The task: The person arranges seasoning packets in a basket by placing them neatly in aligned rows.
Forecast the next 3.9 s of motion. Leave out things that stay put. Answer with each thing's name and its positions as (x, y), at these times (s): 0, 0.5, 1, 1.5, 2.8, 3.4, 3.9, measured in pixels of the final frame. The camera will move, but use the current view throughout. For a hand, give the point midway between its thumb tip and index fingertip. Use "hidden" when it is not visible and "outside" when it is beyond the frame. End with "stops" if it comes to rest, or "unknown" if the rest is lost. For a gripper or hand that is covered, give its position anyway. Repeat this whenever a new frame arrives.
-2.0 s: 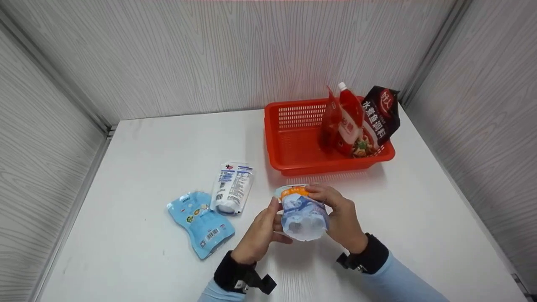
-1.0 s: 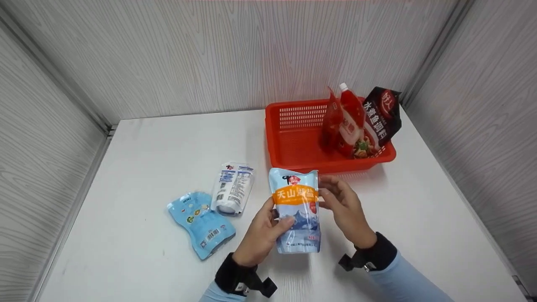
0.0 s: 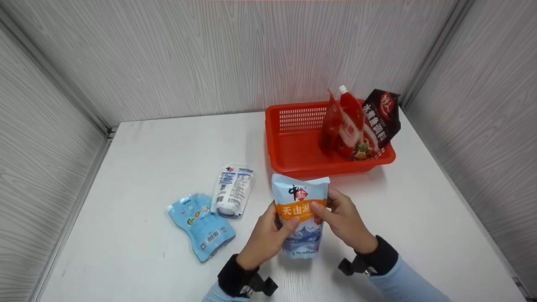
light blue salt pouch with orange band: (300, 216) (303, 222) (302, 220) (305, 219) (315, 211) (316, 205) (316, 192)
left hand: (292, 204) (297, 210) (296, 209) (298, 209) (278, 171) (297, 167) (294, 164)
right hand: (306, 193) (314, 186) (314, 188) (312, 195) (317, 187) (319, 181) (319, 169)

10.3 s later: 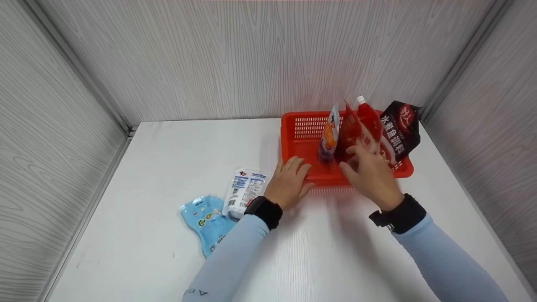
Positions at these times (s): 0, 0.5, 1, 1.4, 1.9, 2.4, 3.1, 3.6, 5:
white salt pouch with blue band: (244, 194) (244, 194) (244, 194) (247, 193) (247, 193) (256, 199) (278, 219) (290, 230) (293, 236)
left hand: (308, 171) (264, 180) (245, 188) (243, 191) (245, 192) (254, 198) (276, 220) (286, 227) (282, 231)
right hand: (339, 155) (335, 178) (322, 192) (318, 199) (317, 202) (316, 206) (315, 211) (314, 212) (320, 215)

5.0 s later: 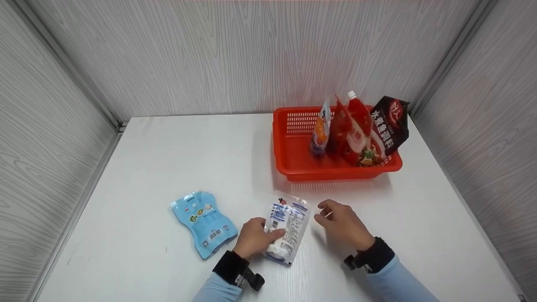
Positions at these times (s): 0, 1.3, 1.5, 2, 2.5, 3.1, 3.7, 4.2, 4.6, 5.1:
white salt pouch with blue band: (285, 229) (289, 210) (290, 207) (291, 208) (295, 204) (292, 199) (292, 195) (305, 196) (309, 199) (309, 201)
left hand: (274, 225) (279, 208) (280, 207) (280, 205) (286, 214) (287, 212) (286, 208) (296, 209) (304, 218) (283, 198)
right hand: (312, 208) (298, 200) (294, 205) (295, 205) (299, 203) (300, 196) (295, 200) (296, 197) (299, 196) (303, 198)

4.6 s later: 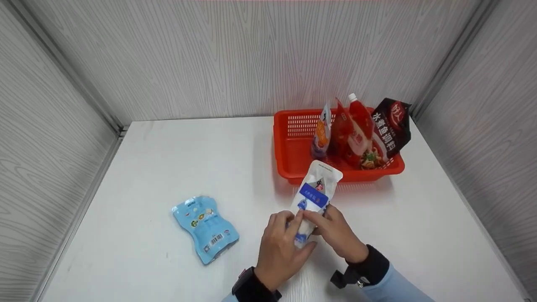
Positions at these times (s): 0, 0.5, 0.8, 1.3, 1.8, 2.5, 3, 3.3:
white salt pouch with blue band: (311, 203) (311, 205) (309, 208) (306, 213) (308, 215) (307, 217) (314, 199) (321, 176)
left hand: (306, 222) (285, 203) (292, 213) (297, 221) (297, 221) (299, 223) (285, 198) (284, 178)
right hand: (301, 200) (305, 202) (305, 203) (308, 197) (312, 194) (310, 193) (315, 183) (320, 162)

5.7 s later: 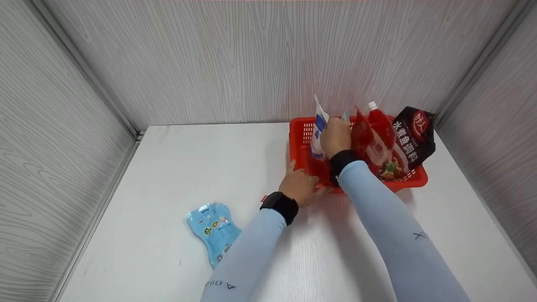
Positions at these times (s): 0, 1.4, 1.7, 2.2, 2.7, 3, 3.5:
right hand: (320, 122) (322, 131) (325, 134) (325, 136) (326, 134) (325, 132) (331, 127)

